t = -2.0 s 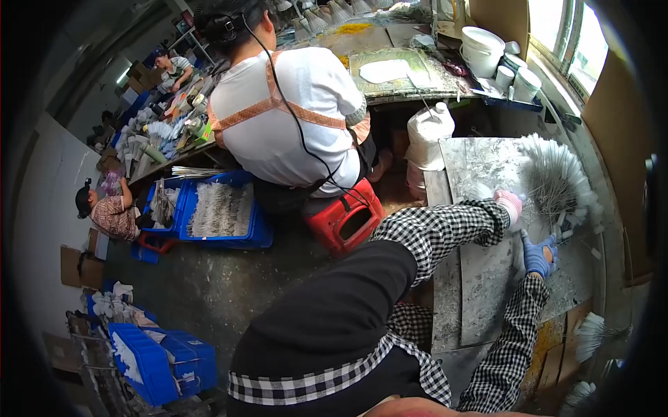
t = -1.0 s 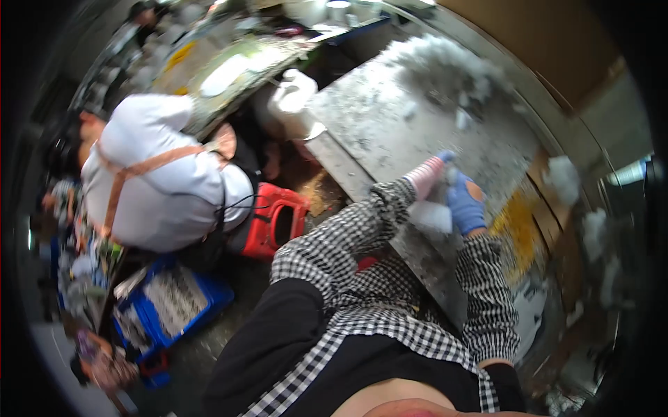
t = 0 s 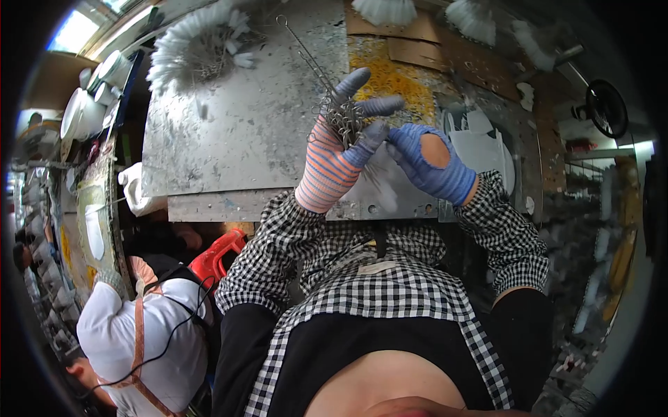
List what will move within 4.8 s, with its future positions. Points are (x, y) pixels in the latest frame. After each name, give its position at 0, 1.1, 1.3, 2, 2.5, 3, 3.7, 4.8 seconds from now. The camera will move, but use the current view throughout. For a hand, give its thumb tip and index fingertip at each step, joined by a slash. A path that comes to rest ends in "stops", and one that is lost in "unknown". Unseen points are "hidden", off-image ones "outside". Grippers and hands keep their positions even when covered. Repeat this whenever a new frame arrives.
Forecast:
bundle of white wire-handled brushes: (357, 146) (419, 134) (413, 145) hidden hidden hidden (490, 159) (472, 163)
left hand: (383, 117)/(374, 85) (441, 142)/(433, 101) (425, 98)/(425, 70) (433, 161)/(444, 157) (439, 167)/(449, 165) (433, 155)/(447, 153) (524, 149)/(531, 144) (512, 155)/(524, 144)
right hand: (399, 149)/(382, 129) (406, 176)/(407, 73) (390, 184)/(373, 113) (385, 169)/(382, 153) (390, 161)/(395, 139) (383, 174)/(385, 155) (464, 151)/(470, 134) (457, 151)/(468, 133)

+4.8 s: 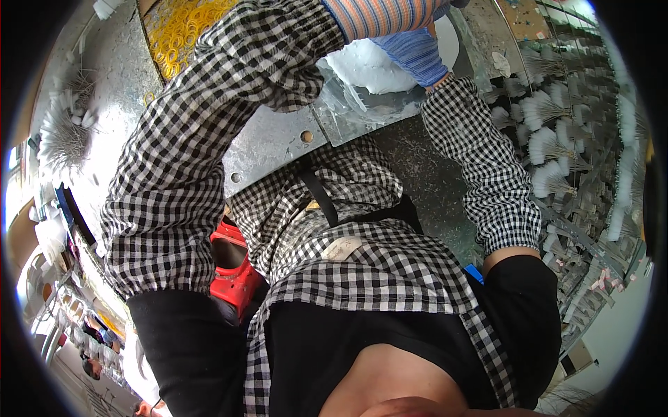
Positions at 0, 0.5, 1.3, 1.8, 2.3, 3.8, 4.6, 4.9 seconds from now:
bundle of white wire-handled brushes: (381, 44) (382, 39) (171, 97) (130, 143) (128, 71) (182, 123) (233, 116) (219, 123)
left hand: (434, 7)/outside (441, 10)/outside (238, 109)/(238, 104) (184, 110)/(184, 97) (155, 54)/(141, 51) (240, 89)/(181, 66) (227, 132)/(240, 104) (226, 144)/(239, 112)
right hand: (360, 35)/(367, 6) (363, 40)/(364, 15) (247, 57)/(242, 42) (188, 51)/(188, 49) (147, 30)/(143, 49) (126, 118)/(86, 135) (350, 83)/(323, 42) (336, 105)/(323, 85)

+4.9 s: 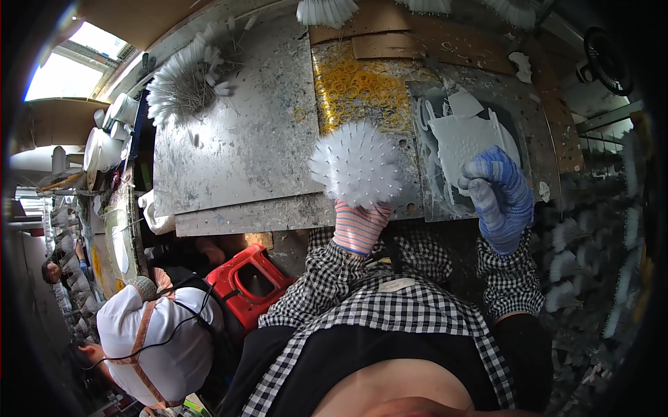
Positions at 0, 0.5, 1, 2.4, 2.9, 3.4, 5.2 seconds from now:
bundle of white wire-handled brushes: (357, 167) (336, 155) (350, 138) (463, 124) (449, 111) (405, 132) (222, 290)
yellow rubber band: hidden hidden (290, 107) (486, 142) hidden hidden hidden
left hand: (358, 183)/(371, 167) (341, 172)/(345, 153) (332, 113)/(347, 116) (477, 132)/(484, 128) (482, 132)/(499, 128) (369, 124)/(395, 114) (223, 307)/(214, 290)
right hand: (470, 181)/(469, 171) (468, 177)/(467, 167) (449, 160)/(447, 144) (456, 141)/(456, 127) (467, 152)/(463, 140) (499, 42)/(484, 11) outside

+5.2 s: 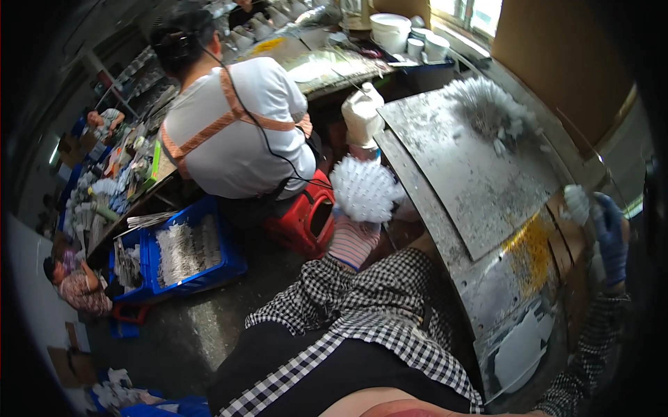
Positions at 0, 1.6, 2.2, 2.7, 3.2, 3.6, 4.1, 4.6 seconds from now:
bundle of white wire-handled brushes: (365, 193) (462, 142) (549, 259) (539, 333) (531, 327) (529, 316) (528, 210) (523, 164)
yellow rubber band: hidden (462, 87) (581, 241) (528, 364) (519, 359) hidden hidden hidden
left hand: (344, 195)/(363, 184) (479, 120)/(477, 106) (569, 266)/(576, 259) (534, 348)/(540, 364) (529, 342)/(531, 360) (544, 309)/(543, 309) (546, 194)/(549, 182) (541, 144)/(540, 143)
right hand: (605, 209)/(604, 194) (587, 168)/(587, 165) (532, 286)/(541, 278) (521, 342)/(529, 337) (514, 339)/(521, 335) (543, 350)/(550, 345) (583, 183)/(591, 166) (557, 152)/(558, 146)

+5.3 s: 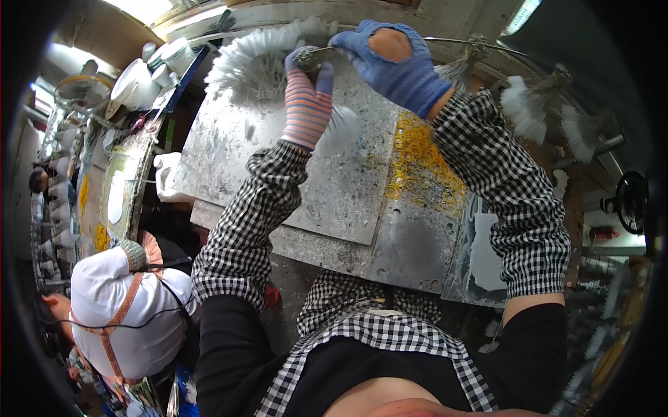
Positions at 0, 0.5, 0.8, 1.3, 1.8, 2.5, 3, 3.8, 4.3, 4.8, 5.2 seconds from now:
bundle of white wire-handled brushes: (326, 104) (340, 111) (351, 88) (347, 76) (390, 88) (448, 78) (502, 81) (529, 97) (532, 103) stops
bundle of white wire-handled brushes: (461, 67) (461, 67) (446, 84) (449, 77) (451, 79) (473, 72) (525, 86) hidden hidden hidden hidden
bundle of white wire-handled brushes: (530, 104) (530, 104) (530, 104) (532, 105) (533, 106) (569, 145) (580, 146) stops
left hand: (323, 67)/(313, 52) (341, 72)/(341, 55) (366, 45)/(363, 34) (367, 34)/(365, 23) (410, 31)/(405, 27) (464, 32)/(460, 23) (523, 40)/(521, 36) (559, 74)/(556, 54) (553, 84)/(547, 54) (313, 159)/(322, 136) (251, 82)/(269, 65)
right hand: (346, 54)/(337, 43) (364, 67)/(362, 51) (425, 33)/(428, 22) (460, 35)/(456, 9) (541, 64)/(545, 46) (567, 73)/(565, 65) (585, 88)/(582, 80) (593, 93)/(594, 86) (595, 98)/(600, 83) (476, 224)/(473, 206) (328, 183)/(324, 170)

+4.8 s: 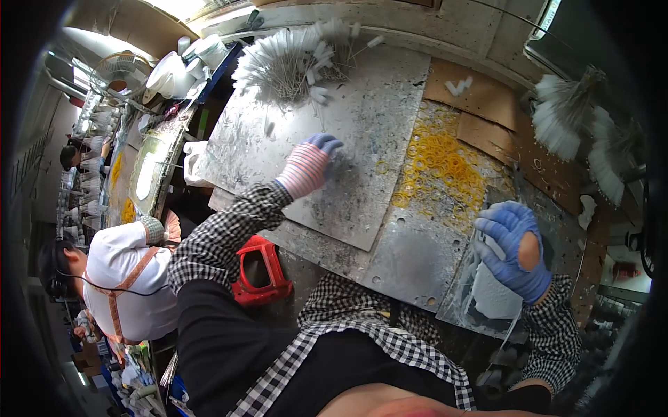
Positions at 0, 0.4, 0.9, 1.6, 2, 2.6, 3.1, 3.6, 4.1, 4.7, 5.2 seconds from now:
bunch of loose white wire brushes: (269, 68) (264, 71) (256, 109) (274, 141) (278, 136) (278, 136) (278, 137) (263, 162) (239, 159) (333, 215) (398, 253)
left hand: (332, 161)/(342, 140) (282, 83)/(300, 68) (297, 116)/(295, 108) (292, 145)/(306, 123) (296, 156)/(317, 118) (296, 143)/(305, 128) (307, 145)/(321, 136) (285, 176)/(295, 169) (258, 151)/(255, 147) (367, 216)/(368, 197) (423, 256)/(435, 226)
right hand: (486, 244)/(483, 223) (336, 184)/(333, 171) (296, 108)/(289, 94) (308, 90)/(297, 82) (341, 72)/(346, 70) (288, 85)/(280, 77) (326, 90)/(323, 83) (336, 110)/(334, 102) (345, 111)/(348, 104) (351, 234)/(362, 170) (387, 284)/(415, 237)

